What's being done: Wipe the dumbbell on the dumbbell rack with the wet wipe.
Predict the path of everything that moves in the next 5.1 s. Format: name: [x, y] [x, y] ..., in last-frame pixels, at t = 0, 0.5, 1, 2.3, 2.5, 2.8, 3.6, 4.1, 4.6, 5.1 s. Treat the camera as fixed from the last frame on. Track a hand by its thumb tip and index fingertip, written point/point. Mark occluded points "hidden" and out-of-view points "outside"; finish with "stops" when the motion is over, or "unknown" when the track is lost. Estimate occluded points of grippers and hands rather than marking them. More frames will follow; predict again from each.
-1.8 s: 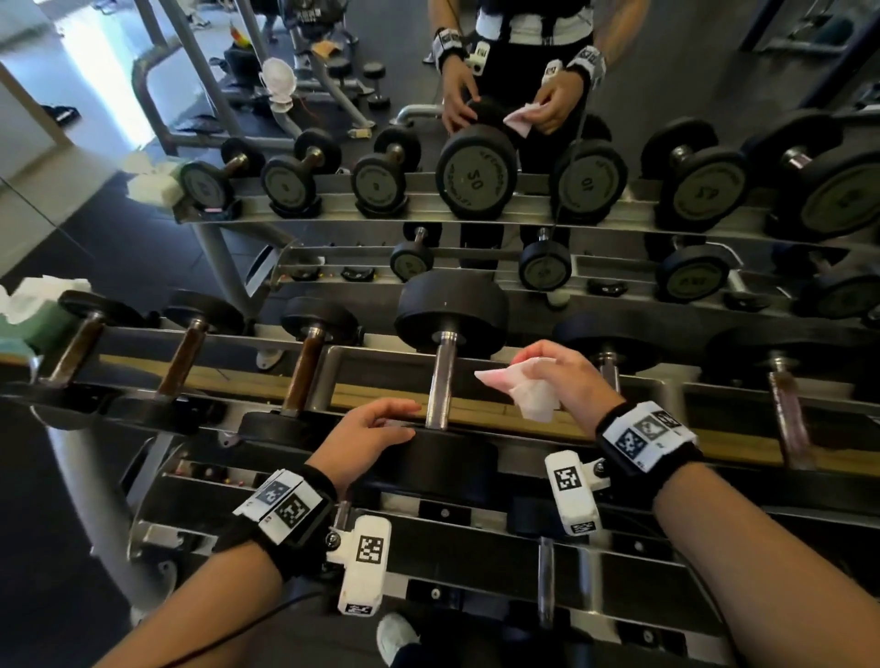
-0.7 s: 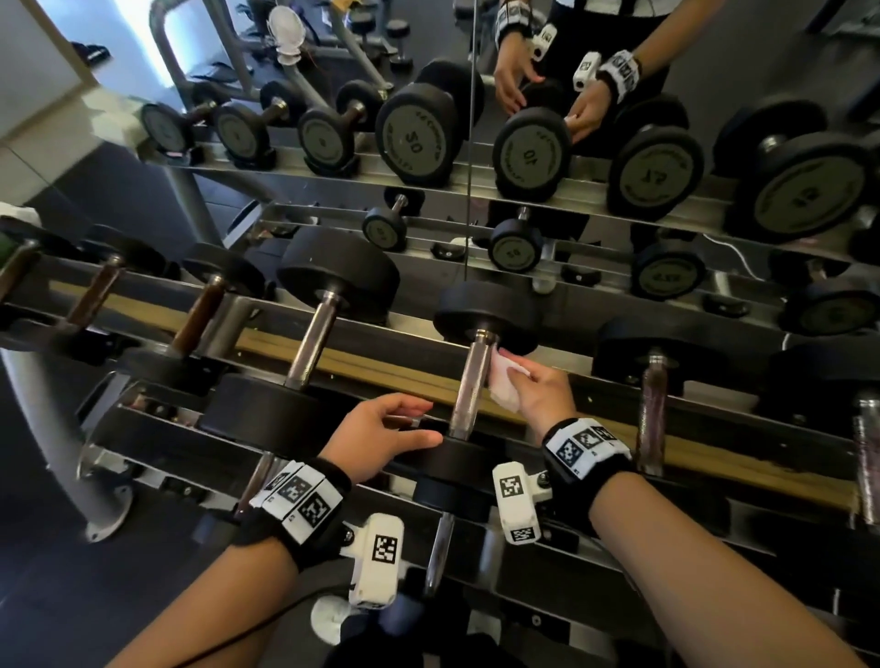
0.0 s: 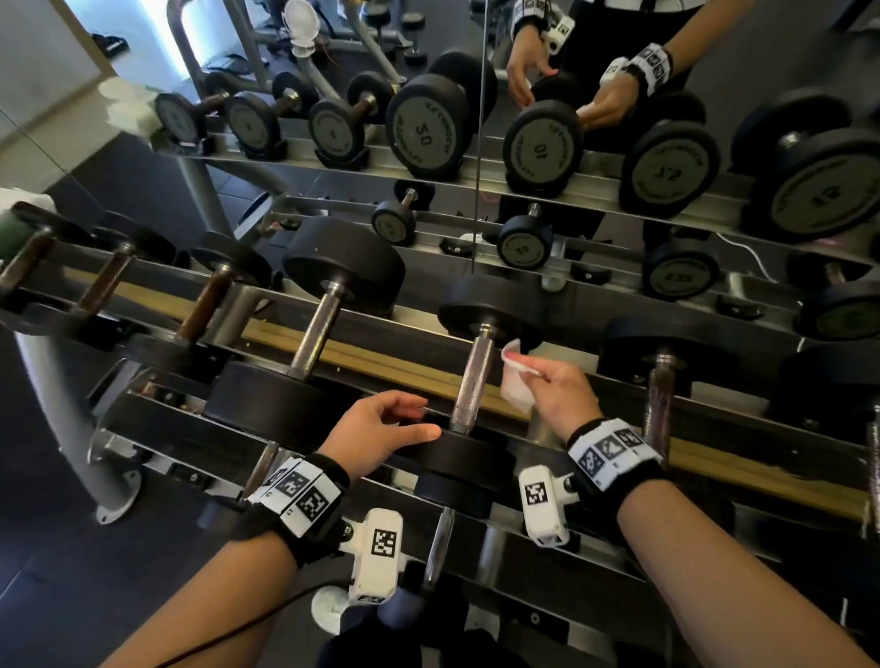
white-pink wet wipe: [516, 377] [500, 418] [480, 421] [464, 353] [451, 398] [463, 353] [451, 397] [466, 381] [465, 381] [458, 387]
right hand: [518, 372]/[500, 355] [498, 404]/[479, 401] [481, 435]/[462, 426] [491, 368]/[466, 352] [475, 414]/[458, 405] [482, 350]/[461, 341] [502, 406]/[440, 405] [494, 381]/[446, 377] [479, 382]/[459, 382] [490, 389]/[460, 390]

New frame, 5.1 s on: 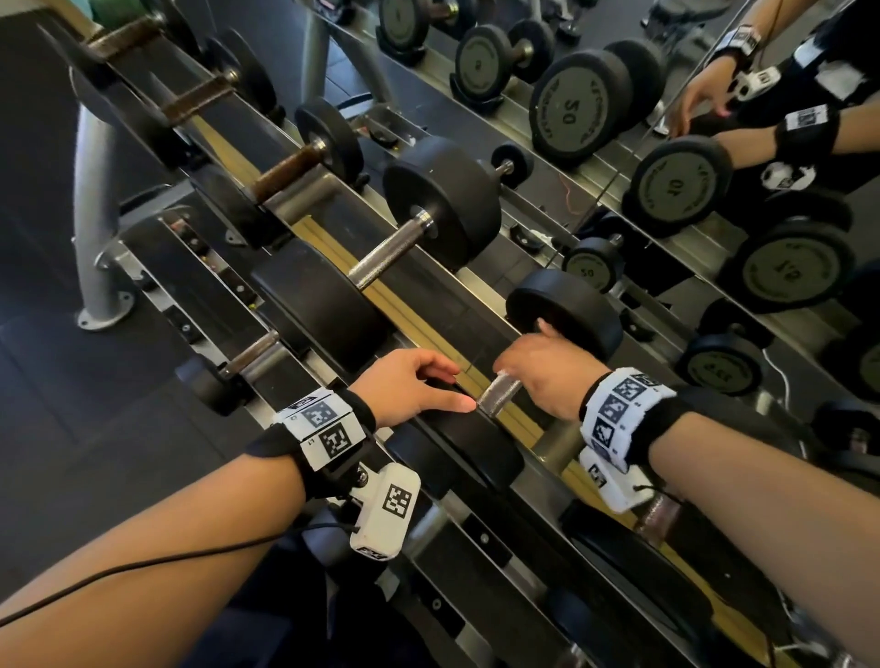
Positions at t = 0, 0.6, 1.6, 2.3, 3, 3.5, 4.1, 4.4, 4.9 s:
white-pink wet wipe: [499, 374] [489, 377] [502, 393] [544, 394] [527, 423] [526, 405] [525, 395] [528, 415] [514, 422]
right hand: [528, 391]/[496, 377] [516, 430]/[466, 401] [524, 417]/[491, 403] [565, 387]/[552, 375] [525, 423]/[520, 403] [525, 407]/[518, 378] [536, 396]/[540, 361] [539, 419]/[556, 377] [519, 430]/[535, 375]

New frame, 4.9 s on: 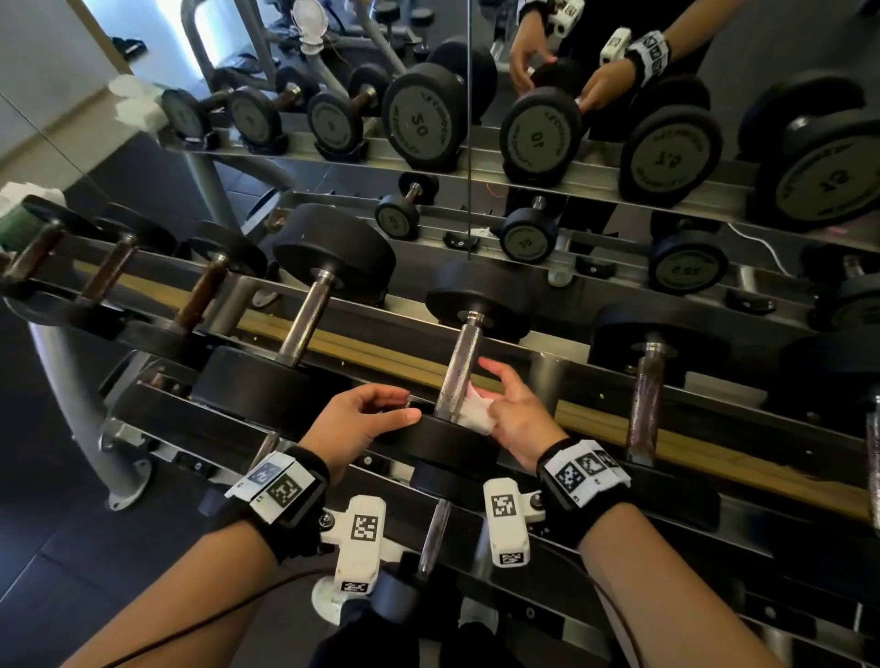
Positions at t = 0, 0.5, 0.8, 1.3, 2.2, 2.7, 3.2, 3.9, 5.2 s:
white-pink wet wipe: [476, 410] [477, 413] [468, 388] [478, 382] [520, 407] [592, 464] [754, 449] [696, 391] [681, 423]
left hand: [413, 418]/[409, 394] [411, 419]/[410, 394] [412, 417]/[410, 393] [416, 418]/[409, 396] [486, 369]/[504, 382] [561, 417]/[571, 415] [653, 454]/[642, 408] [640, 481]/[640, 458] [644, 482]/[645, 459]
right hand: [485, 415]/[474, 361] [481, 413]/[478, 375] [468, 388]/[477, 346] [477, 369]/[488, 338] [526, 416]/[544, 359] [608, 470]/[609, 434] [773, 434]/[774, 419] [715, 382]/[690, 364] [676, 413]/[657, 407]

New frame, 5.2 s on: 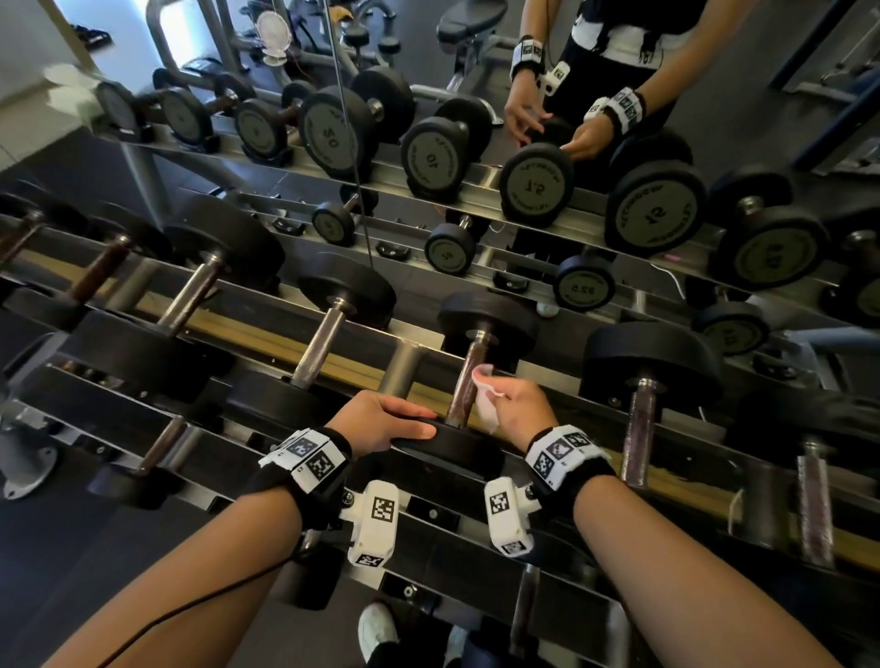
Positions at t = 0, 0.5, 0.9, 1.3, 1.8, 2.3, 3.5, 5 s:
white-pink wet wipe: [485, 395] [486, 379] [505, 374] [478, 412] [482, 391] [486, 380] [482, 353] [462, 351]
right hand: [480, 386]/[471, 383] [483, 377]/[471, 366] [503, 363]/[491, 359] [468, 414]/[464, 426] [475, 384]/[464, 383] [477, 372]/[464, 373] [477, 342]/[467, 348] [488, 372]/[450, 357]

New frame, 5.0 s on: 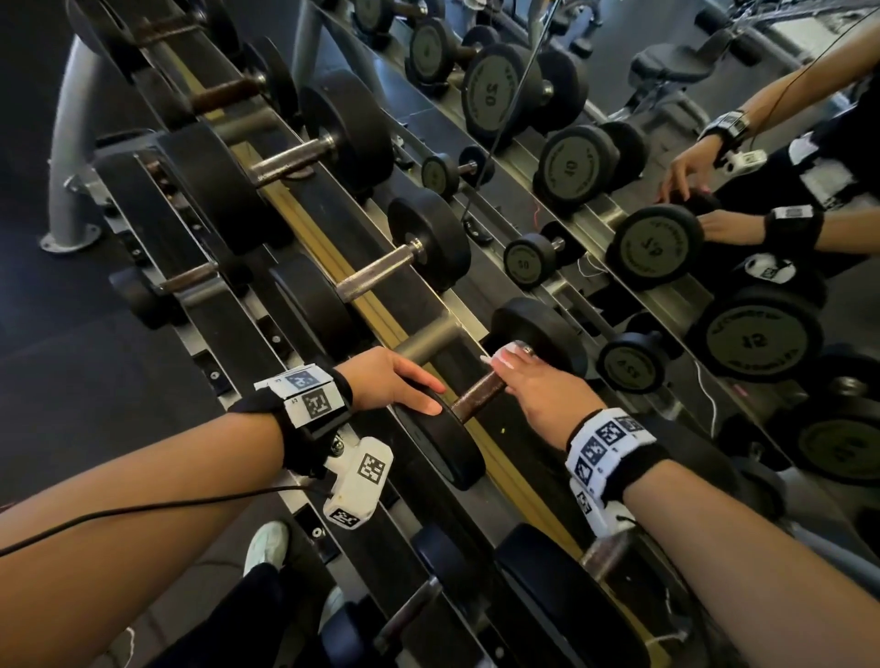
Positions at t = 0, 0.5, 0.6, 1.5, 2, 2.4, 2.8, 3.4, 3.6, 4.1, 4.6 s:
white-pink wet wipe: [503, 355] [486, 368] [472, 380] [461, 395] [467, 394] [467, 390] [486, 355] [471, 397] [459, 390] hidden hidden
right hand: [516, 389]/[489, 354] [508, 408]/[470, 373] [504, 423]/[458, 388] [487, 433]/[449, 400] [500, 432]/[453, 394] [495, 432]/[452, 393] [496, 366]/[473, 341] [457, 402]/[444, 392] [472, 399]/[448, 403] [479, 399]/[445, 393] [486, 397]/[454, 389]

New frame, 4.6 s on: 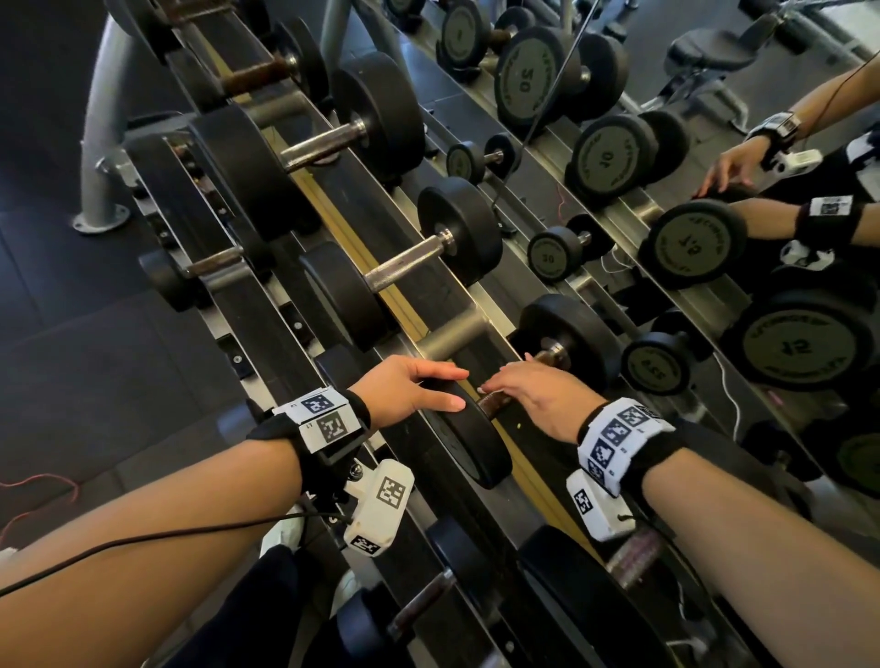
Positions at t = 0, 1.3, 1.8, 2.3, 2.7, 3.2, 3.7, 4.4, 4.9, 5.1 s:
white-pink wet wipe: hidden [511, 366] [510, 346] [503, 367] [491, 383] [493, 384] [495, 385] [541, 426] [535, 400] [531, 402]
right hand: [514, 395]/[482, 385] [529, 384]/[503, 353] [513, 350]/[506, 350] [516, 349]/[506, 362] [502, 392]/[479, 395] [502, 394]/[474, 385] [508, 409]/[477, 395] [555, 426]/[557, 402] [531, 393]/[558, 373] [544, 393]/[559, 375]

